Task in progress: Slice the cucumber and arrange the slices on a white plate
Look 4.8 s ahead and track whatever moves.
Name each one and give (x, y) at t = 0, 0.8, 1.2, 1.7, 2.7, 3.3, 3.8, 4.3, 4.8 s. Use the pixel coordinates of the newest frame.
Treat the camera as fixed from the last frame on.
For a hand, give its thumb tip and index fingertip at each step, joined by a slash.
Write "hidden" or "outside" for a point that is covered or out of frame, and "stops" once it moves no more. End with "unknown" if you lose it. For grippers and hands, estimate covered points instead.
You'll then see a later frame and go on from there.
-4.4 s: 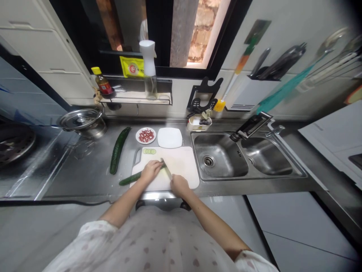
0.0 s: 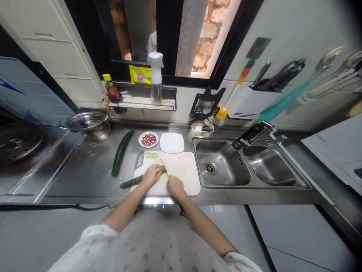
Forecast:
kitchen knife with black handle: (166, 172) (167, 174) (168, 174) (169, 176) (172, 183) (181, 177) (182, 180) stops
thin cucumber slice: hidden hidden hidden hidden hidden (170, 169) (171, 171) (163, 162) (159, 156)
left hand: (162, 171)/(165, 169) (162, 171)/(165, 169) (162, 170)/(165, 169) (163, 170)/(165, 169) (162, 169)/(165, 167) (160, 163)/(161, 160) (169, 171)/(170, 169) (160, 161)/(161, 161) (155, 155)/(156, 154)
right hand: (172, 181)/(170, 180) (173, 182)/(171, 182) (174, 183)/(171, 182) (174, 185)/(172, 184) (178, 191)/(176, 191) (189, 182)/(185, 178) (189, 182)/(186, 176) (194, 188)/(191, 180) (193, 188)/(191, 180)

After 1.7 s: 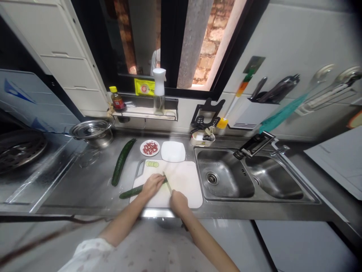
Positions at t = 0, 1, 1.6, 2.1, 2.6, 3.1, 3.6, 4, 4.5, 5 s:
kitchen knife with black handle: (170, 187) (173, 194) (181, 188) (183, 190) (186, 193) (186, 191) (186, 191) (184, 190) (180, 182) (172, 181)
thin cucumber slice: hidden hidden (171, 179) (171, 182) (163, 171) (159, 165) stops
left hand: (163, 180)/(166, 179) (162, 179)/(165, 177) (160, 172)/(162, 170) (170, 181)/(171, 179) (161, 171)/(161, 170) (155, 163)/(157, 163) (158, 165)/(157, 165) (156, 169)/(158, 168) (160, 177)/(161, 176) (163, 180)/(165, 178)
right hand: (175, 196)/(172, 195) (179, 203)/(176, 202) (190, 194)/(186, 189) (190, 194)/(187, 186) (195, 200)/(192, 191) (194, 200)/(192, 192) (194, 199)/(192, 191) (193, 199)/(190, 191) (185, 191)/(184, 191) (175, 187)/(175, 189)

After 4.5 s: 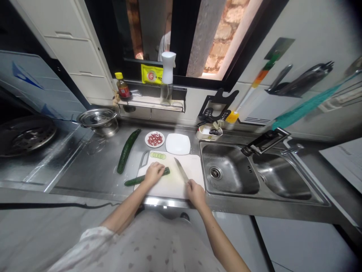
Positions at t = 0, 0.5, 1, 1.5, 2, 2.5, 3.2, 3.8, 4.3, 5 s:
kitchen knife with black handle: (184, 175) (176, 173) (172, 171) (172, 171) (171, 170) (172, 174) stops
right hand: (189, 183)/(187, 184) (178, 179)/(179, 181) (176, 177)/(176, 179) (175, 178)/(175, 178) (174, 177)/(174, 177) (177, 182)/(175, 183) (178, 185)/(177, 186) (176, 182)/(175, 183) stops

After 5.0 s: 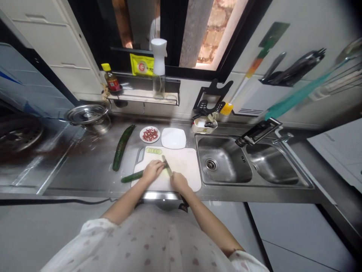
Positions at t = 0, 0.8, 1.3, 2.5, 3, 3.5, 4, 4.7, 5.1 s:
kitchen knife with black handle: (169, 169) (169, 170) (169, 169) (169, 171) (170, 172) (167, 167) (170, 174) (173, 181) (174, 182)
right hand: (173, 177)/(172, 177) (174, 178)/(173, 178) (174, 178)/(172, 178) (174, 179)/(172, 179) (174, 181)/(173, 181) (172, 175)/(170, 175) (174, 183)/(173, 183) (179, 192)/(177, 193) (180, 193)/(178, 193)

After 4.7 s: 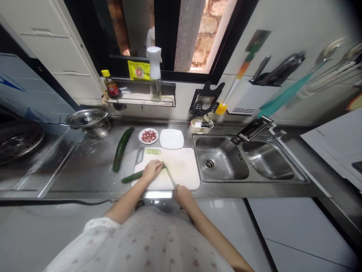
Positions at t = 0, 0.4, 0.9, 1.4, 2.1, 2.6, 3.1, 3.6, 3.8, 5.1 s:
kitchen knife with black handle: (172, 180) (173, 181) (170, 174) (172, 166) (178, 166) (180, 173) (184, 174) (184, 175) (185, 175) (182, 168)
thin cucumber slice: hidden hidden hidden hidden (168, 160) (168, 166) (161, 157) (161, 153) stops
left hand: (162, 166)/(165, 164) (162, 165)/(164, 164) (162, 165)/(164, 163) (162, 164)/(163, 162) (159, 153)/(160, 151) (169, 166)/(169, 165) (158, 157)/(158, 156) (157, 151)/(158, 150) (158, 153)/(159, 151) (157, 158)/(157, 156)
right hand: (178, 190)/(177, 191) (179, 190)/(178, 191) (174, 183)/(174, 183) (177, 173)/(177, 174) (186, 170)/(184, 163) (188, 175)/(185, 169) (193, 179)/(190, 172) (192, 181)/(191, 173) (193, 181)/(191, 174) (189, 175)/(187, 174)

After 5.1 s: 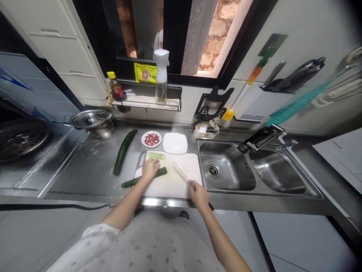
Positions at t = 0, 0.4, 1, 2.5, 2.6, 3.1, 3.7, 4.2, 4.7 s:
kitchen knife with black handle: (184, 176) (177, 174) (171, 171) (168, 169) (169, 171) (169, 173) (172, 180) (169, 174) (171, 178)
left hand: (159, 164)/(159, 161) (161, 169)/(162, 168) (163, 171)/(165, 169) stops
right hand: (192, 184)/(190, 182) (179, 180)/(180, 183) (174, 176)/(175, 179) (171, 176)/(171, 177) (173, 179)/(172, 181) (173, 181)/(173, 182) (176, 187)/(175, 188) (174, 183)/(173, 184) (175, 186)/(174, 187)

